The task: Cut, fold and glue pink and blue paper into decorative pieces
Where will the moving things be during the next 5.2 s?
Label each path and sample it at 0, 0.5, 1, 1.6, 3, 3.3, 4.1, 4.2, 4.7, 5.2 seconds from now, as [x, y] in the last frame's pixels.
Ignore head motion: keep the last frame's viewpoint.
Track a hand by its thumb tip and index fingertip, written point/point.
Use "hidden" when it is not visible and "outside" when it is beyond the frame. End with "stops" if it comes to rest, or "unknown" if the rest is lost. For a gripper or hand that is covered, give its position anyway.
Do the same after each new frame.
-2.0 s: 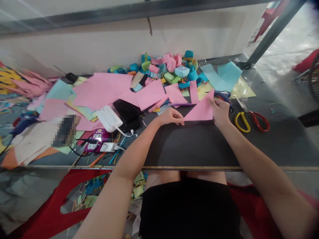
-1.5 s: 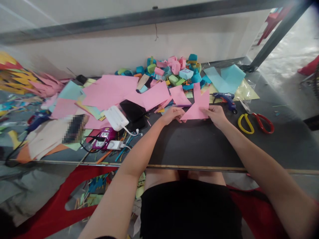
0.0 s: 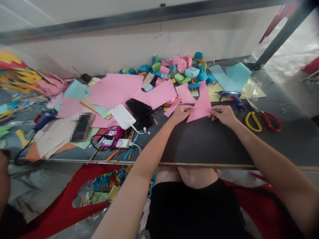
pink folded paper triangle: [201, 109] [201, 104] [203, 96] [197, 104] [199, 108] [197, 105] [202, 111] [203, 112] stops
left hand: [196, 109]/[196, 111] [199, 113]/[195, 115] [203, 105]/[197, 114] [184, 98]/[184, 103] [201, 110]/[196, 113] [197, 104]/[190, 111] [193, 113]/[199, 108] [195, 113]/[199, 109] [202, 113]/[195, 111] [201, 113]/[199, 111]
right hand: [207, 111]/[207, 113] [208, 104]/[209, 105] [196, 113]/[196, 118] [195, 123]/[198, 124] [208, 104]/[206, 109] [208, 105]/[210, 97] [203, 109]/[204, 110] [203, 109]/[204, 110] [203, 109]/[206, 102] [203, 110]/[204, 104]

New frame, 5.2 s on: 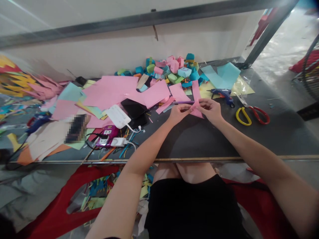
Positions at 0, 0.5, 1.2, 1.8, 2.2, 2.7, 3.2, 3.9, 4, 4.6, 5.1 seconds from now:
pink folded paper triangle: [196, 110] [198, 114] [198, 115] [199, 112] [200, 110] [199, 109] [199, 110] [201, 110] [202, 108] [203, 105] [203, 105]
left hand: [194, 110]/[192, 108] [197, 113]/[195, 112] [197, 114]/[195, 112] [195, 111]/[190, 109] [195, 108]/[190, 110] [194, 107]/[187, 104] [194, 108]/[190, 106] [202, 108]/[195, 117] [205, 111]/[200, 116] [208, 115]/[204, 116] [203, 117]/[205, 117]
right hand: [195, 107]/[197, 102] [199, 102]/[199, 109] [199, 103]/[198, 107] [201, 100]/[199, 104] [204, 97]/[201, 102] [204, 97]/[201, 101] [204, 97]/[202, 102] [206, 96]/[203, 98] [208, 95]/[204, 98] [212, 94]/[207, 98] [213, 93]/[209, 99]

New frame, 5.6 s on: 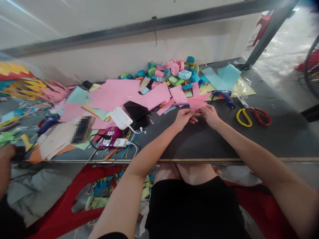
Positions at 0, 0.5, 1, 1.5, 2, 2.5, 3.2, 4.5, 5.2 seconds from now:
pink folded paper triangle: [198, 102] [203, 101] [207, 107] [204, 110] [198, 104] [195, 105] [196, 105] [200, 113] [200, 113]
left hand: [195, 110]/[198, 111] [201, 113]/[202, 117] [200, 117]/[202, 122] [199, 113]/[199, 115] [192, 106]/[194, 110] [189, 104]/[189, 109] [189, 103]/[188, 111] [199, 109]/[192, 120] [197, 108]/[192, 118]
right hand: [198, 106]/[195, 110] [192, 110]/[195, 112] [200, 103]/[201, 104] [197, 106]/[199, 106] [189, 116]/[193, 117] [189, 120]/[192, 119] [189, 120]/[192, 119] [203, 97]/[200, 106] [196, 105]/[198, 108]

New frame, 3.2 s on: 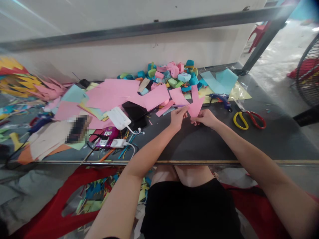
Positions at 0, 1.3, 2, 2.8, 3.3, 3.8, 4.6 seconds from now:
pink folded paper triangle: [195, 108] [199, 115] [198, 115] [203, 109] [202, 107] [193, 104] [195, 111]
left hand: [188, 105]/[187, 113] [198, 111]/[191, 122] [196, 110]/[191, 120] [201, 118]/[200, 119] [200, 117]/[200, 119] [187, 110]/[188, 109] [192, 114]/[194, 112]
right hand: [188, 121]/[191, 121] [202, 100]/[199, 109] [195, 108]/[197, 110] [201, 102]/[203, 107] [204, 100]/[203, 106] [200, 105]/[212, 91] [197, 114]/[196, 113]

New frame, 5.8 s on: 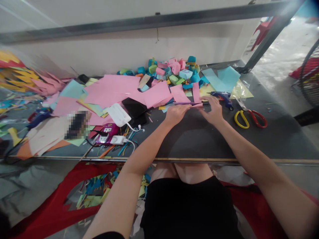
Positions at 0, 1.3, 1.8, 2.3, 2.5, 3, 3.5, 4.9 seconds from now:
left hand: [187, 107]/[190, 106] [192, 112]/[195, 112] [192, 109]/[193, 109] [190, 109]/[191, 108] [186, 107]/[188, 106] [193, 116]/[196, 116] [190, 108]/[188, 101] [191, 115]/[189, 105]
right hand: [199, 107]/[200, 102] [197, 113]/[199, 109] [201, 112]/[204, 108] [205, 108]/[208, 105] [212, 104]/[215, 101] [200, 100]/[197, 103] [199, 101]/[198, 97] [190, 115]/[193, 116]

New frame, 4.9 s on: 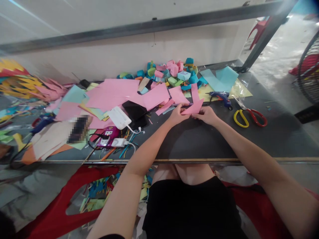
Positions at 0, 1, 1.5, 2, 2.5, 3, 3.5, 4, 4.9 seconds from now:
pink folded paper triangle: [194, 108] [193, 109] [201, 104] [198, 106] [198, 105] [198, 104] [199, 106] [198, 106] [196, 109]
left hand: [190, 116]/[188, 106] [184, 115]/[180, 110] [177, 109]/[174, 106] [186, 112]/[187, 108] [188, 112]/[189, 108] [187, 109]/[188, 108] [186, 109]/[187, 110] [185, 108]/[188, 110] [190, 112]/[189, 106]
right hand: [190, 116]/[192, 116] [190, 116]/[192, 116] [196, 111]/[199, 112] [194, 113]/[198, 114] [194, 110]/[198, 112] [212, 96]/[199, 109] [196, 108]/[199, 112] [197, 107]/[199, 112] [197, 106]/[199, 109]

